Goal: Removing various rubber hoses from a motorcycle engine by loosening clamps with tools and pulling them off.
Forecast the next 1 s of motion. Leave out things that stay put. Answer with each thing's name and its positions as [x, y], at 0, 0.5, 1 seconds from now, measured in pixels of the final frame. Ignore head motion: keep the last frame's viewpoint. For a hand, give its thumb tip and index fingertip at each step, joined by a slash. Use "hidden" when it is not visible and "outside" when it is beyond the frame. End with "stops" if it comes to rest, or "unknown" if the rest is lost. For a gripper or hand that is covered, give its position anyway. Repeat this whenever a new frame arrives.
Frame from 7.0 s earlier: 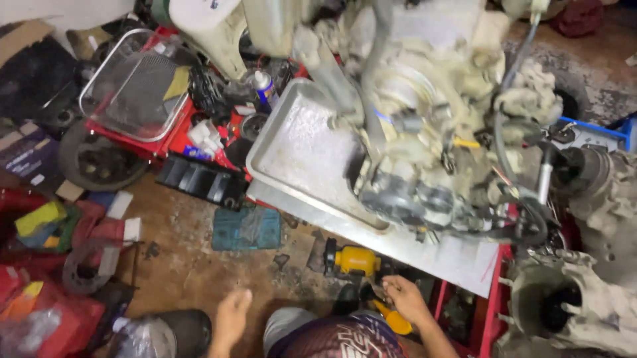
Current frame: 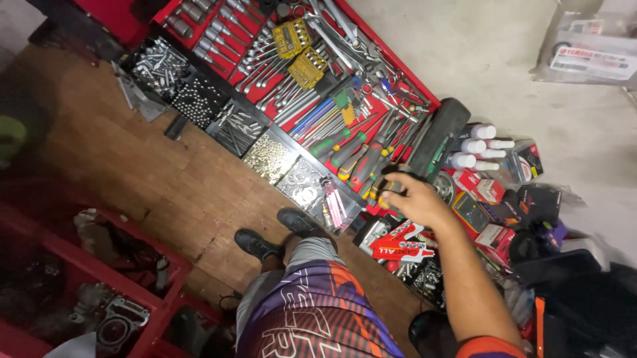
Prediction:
yellow and grey screwdriver: [390, 187] [389, 182] [267, 241]
right hand: [387, 195]/[389, 176] [387, 191]/[386, 172] [291, 291]/[279, 270]

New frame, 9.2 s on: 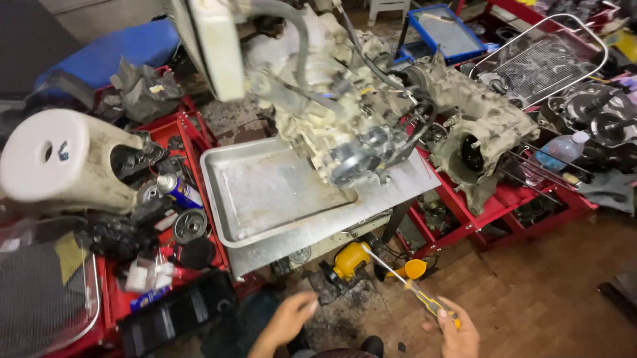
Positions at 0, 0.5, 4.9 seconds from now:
yellow and grey screwdriver: [415, 288] [417, 259] hidden
left hand: [315, 304]/[318, 297] [373, 221]/[376, 202] [317, 135]/[327, 134]
right hand: [440, 308]/[440, 298] [449, 301]/[445, 270] unknown

